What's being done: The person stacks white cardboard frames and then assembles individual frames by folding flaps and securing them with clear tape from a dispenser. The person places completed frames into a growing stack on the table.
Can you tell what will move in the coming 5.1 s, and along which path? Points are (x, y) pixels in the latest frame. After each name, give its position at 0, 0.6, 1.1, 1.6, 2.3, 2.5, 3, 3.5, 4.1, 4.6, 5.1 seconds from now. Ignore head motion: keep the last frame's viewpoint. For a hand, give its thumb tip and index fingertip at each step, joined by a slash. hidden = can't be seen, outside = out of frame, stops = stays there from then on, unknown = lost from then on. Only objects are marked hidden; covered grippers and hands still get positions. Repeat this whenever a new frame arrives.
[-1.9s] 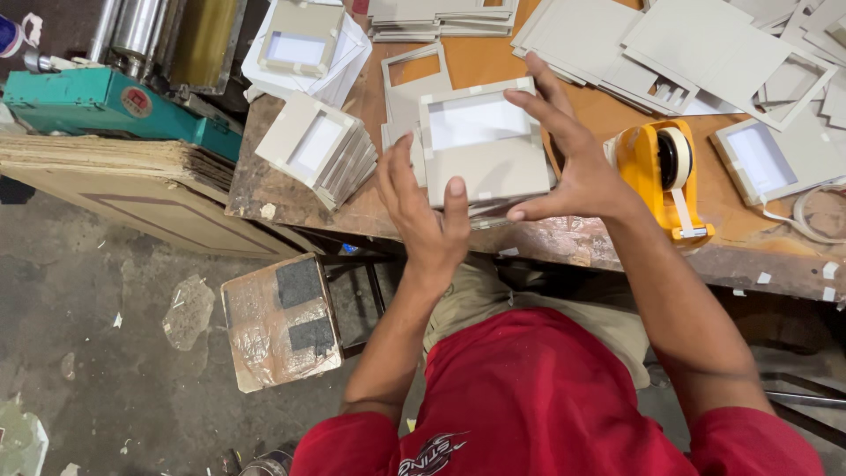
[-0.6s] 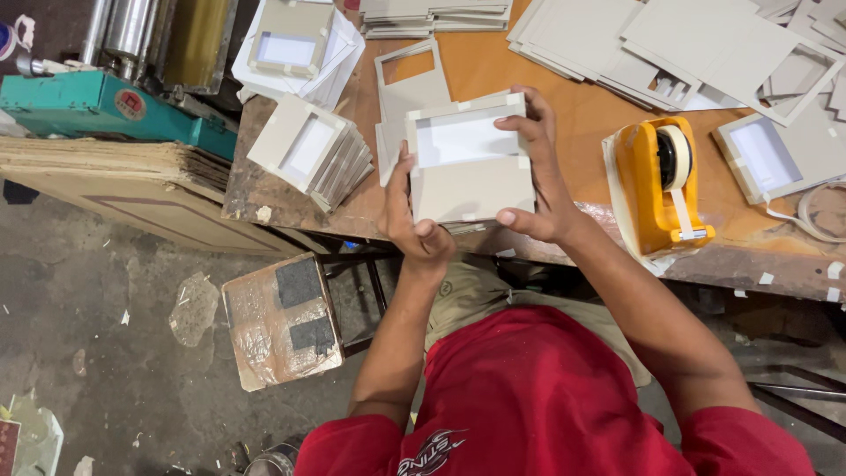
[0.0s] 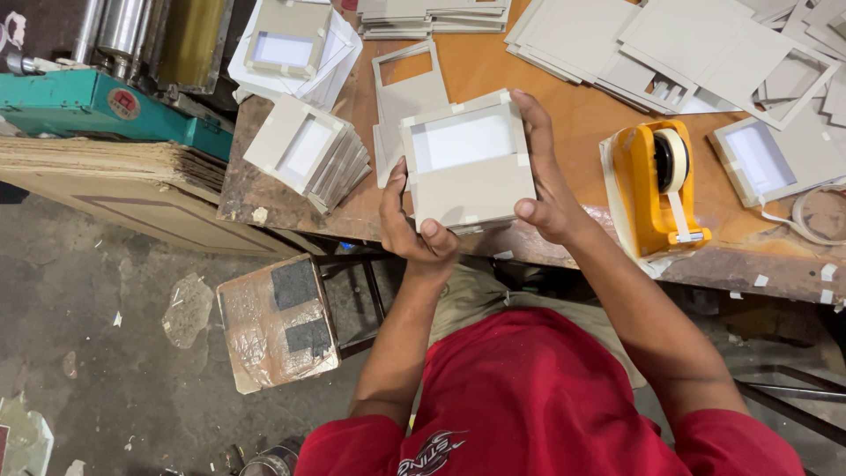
tall stack of cardboard window frames: (468, 164) (471, 167) (475, 160) (467, 163) outside outside outside outside outside outside outside
left hand: (428, 217)/(397, 171) (436, 214)/(404, 174) (413, 238)/(369, 184) (410, 204)/(423, 188) (497, 43)/(530, 39) outside outside outside outside outside outside
right hand: (518, 209)/(518, 95) (532, 198)/(511, 103) (588, 165)/(555, 89) (526, 183)/(505, 176) (668, 34)/(626, 23) outside outside outside outside outside outside

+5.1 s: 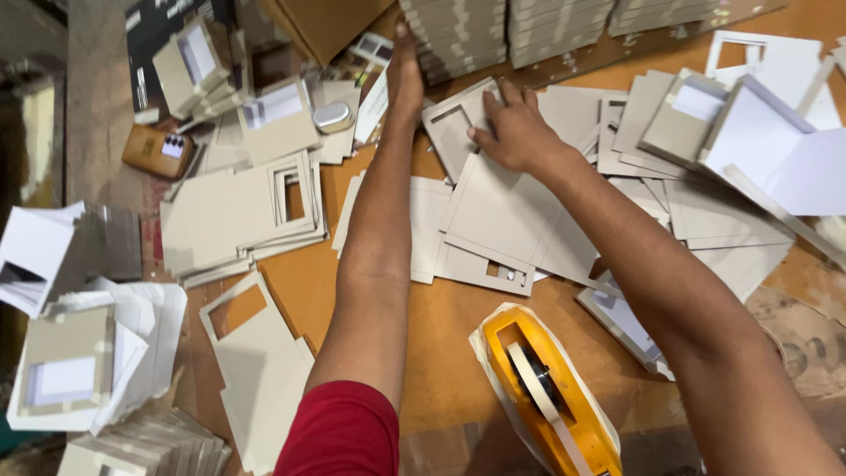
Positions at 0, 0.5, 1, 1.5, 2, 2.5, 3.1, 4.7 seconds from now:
short stack of cardboard window frames: (139, 450) (139, 450) (139, 450) (154, 460) outside outside (446, 461) outside
left hand: (400, 31)/(403, 26) (380, 71)/(388, 63) (153, 363)/(171, 328) outside/(137, 446) outside/(170, 464) outside outside/(380, 466) outside/(331, 468)
right hand: (467, 135)/(480, 89) outside outside outside outside outside/(269, 470) outside/(486, 436) outside

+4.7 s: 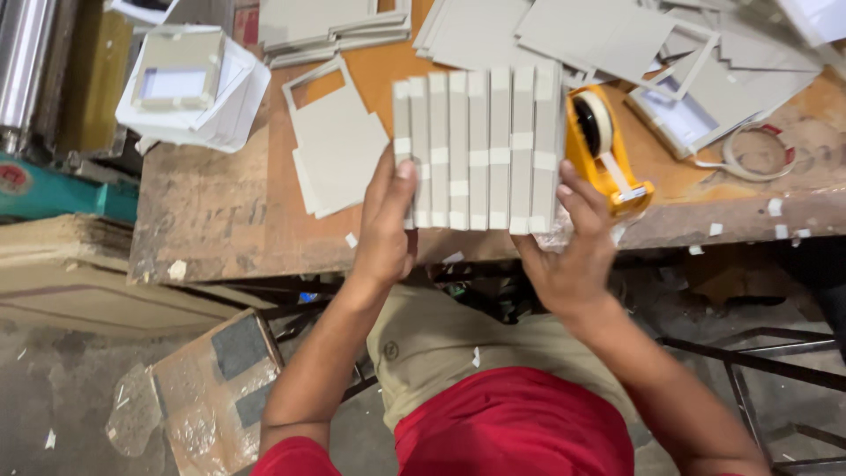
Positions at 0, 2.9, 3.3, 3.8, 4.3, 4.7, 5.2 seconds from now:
short stack of cardboard window frames: (478, 151) outside hidden hidden hidden hidden hidden
left hand: (407, 162)/(420, 129) outside (487, 299)/(482, 273) (438, 422)/(428, 411) (440, 420)/(433, 416) (442, 420)/(439, 418) (428, 427)/(433, 429)
right hand: (510, 222)/(565, 183) outside (653, 161)/(685, 226) (506, 323)/(480, 293) (514, 293)/(488, 280) (506, 289)/(483, 280) (496, 283)/(490, 279)

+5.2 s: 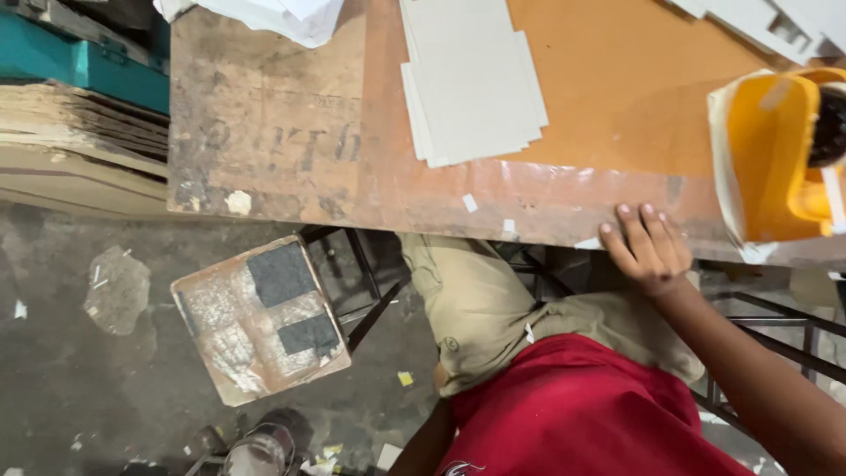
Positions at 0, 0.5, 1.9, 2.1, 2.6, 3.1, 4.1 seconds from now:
white cardboard blank with window: (469, 73) (469, 73) (442, 87) (469, 140) (504, 206) (510, 165) (508, 172)
left hand: (454, 352)/(456, 354) (431, 333)/(438, 340) (424, 129)/(409, 106) (401, 147)/(405, 124) (555, 184)/(543, 129) (585, 110)/(587, 111) (587, 111)/(593, 106)
right hand: (610, 232)/(609, 226) (619, 239)/(618, 232) (524, 132)/(530, 107) (624, 188)/(619, 187) (628, 214)/(634, 196) (639, 191)/(646, 184) (642, 153)/(653, 142)

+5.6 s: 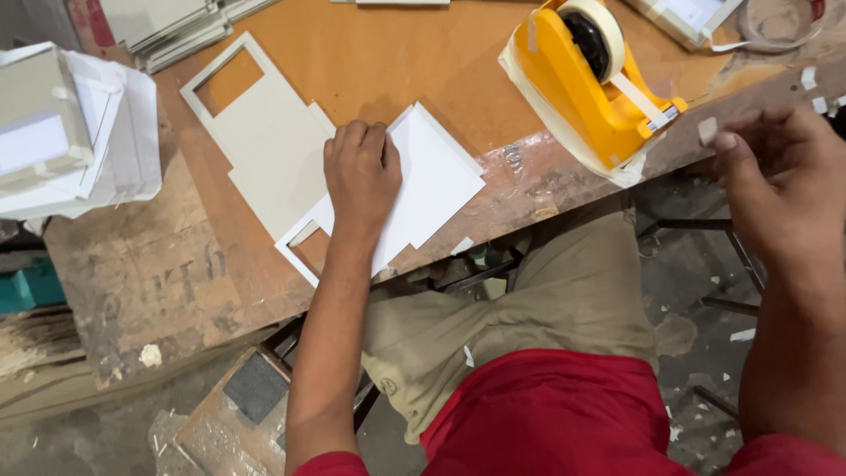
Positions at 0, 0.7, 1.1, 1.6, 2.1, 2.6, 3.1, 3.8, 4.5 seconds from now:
white cardboard blank with window: (397, 196) (355, 201) (349, 209) (349, 227) (412, 250) (419, 251) stops
small piece of tape: (707, 130) (485, 177) (472, 183) (487, 170) (418, 147) (418, 154) (408, 152) stops
left hand: (388, 138)/(386, 132) (423, 188)/(422, 186) (425, 193)/(420, 192) (418, 202)/(414, 189) (398, 169)/(399, 162) (411, 154)/(413, 148) (402, 155)/(389, 136) stops
right hand: (721, 139)/(737, 124) (502, 174)/(487, 101) (482, 178)/(468, 102) (487, 133)/(521, 73) (444, 165)/(441, 150) (437, 168)/(432, 159) (436, 165)/(429, 153) (435, 170)/(428, 159) (428, 163)/(423, 155)

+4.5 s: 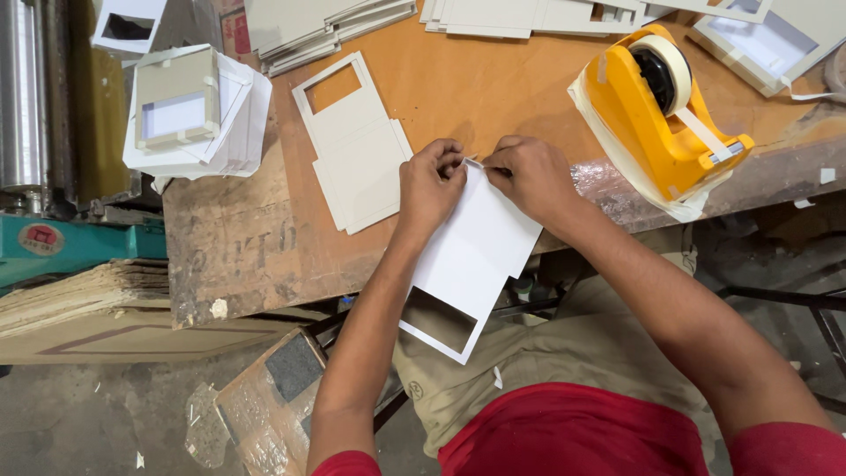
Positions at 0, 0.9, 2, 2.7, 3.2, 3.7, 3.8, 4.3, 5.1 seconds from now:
white cardboard blank with window: (467, 258) (509, 247) (506, 247) (506, 227) (482, 245) (480, 249) (479, 249) (479, 255) (531, 262)
small piece of tape: (473, 161) hidden hidden (450, 223) (450, 242) (451, 247) (451, 249) (453, 252) hidden
small piece of tape: hidden hidden (802, 184) (588, 233) (574, 252) (572, 255) (571, 257) (568, 256) (479, 167)
left hand: (463, 166)/(458, 147) (454, 165)/(446, 136) (463, 172)/(466, 144) (546, 237)/(535, 242) (548, 250)/(530, 262) (549, 255)/(531, 267) (550, 257)/(530, 268) (547, 261)/(534, 263) (469, 178)/(464, 183)
right hand: (490, 175)/(487, 168) (573, 134)/(574, 127) (804, 195)/(839, 186) (608, 231)/(615, 177) (596, 255)/(607, 194) (590, 258)/(602, 206) (589, 258)/(602, 207) (579, 256)/(604, 201) (504, 196)/(505, 183)

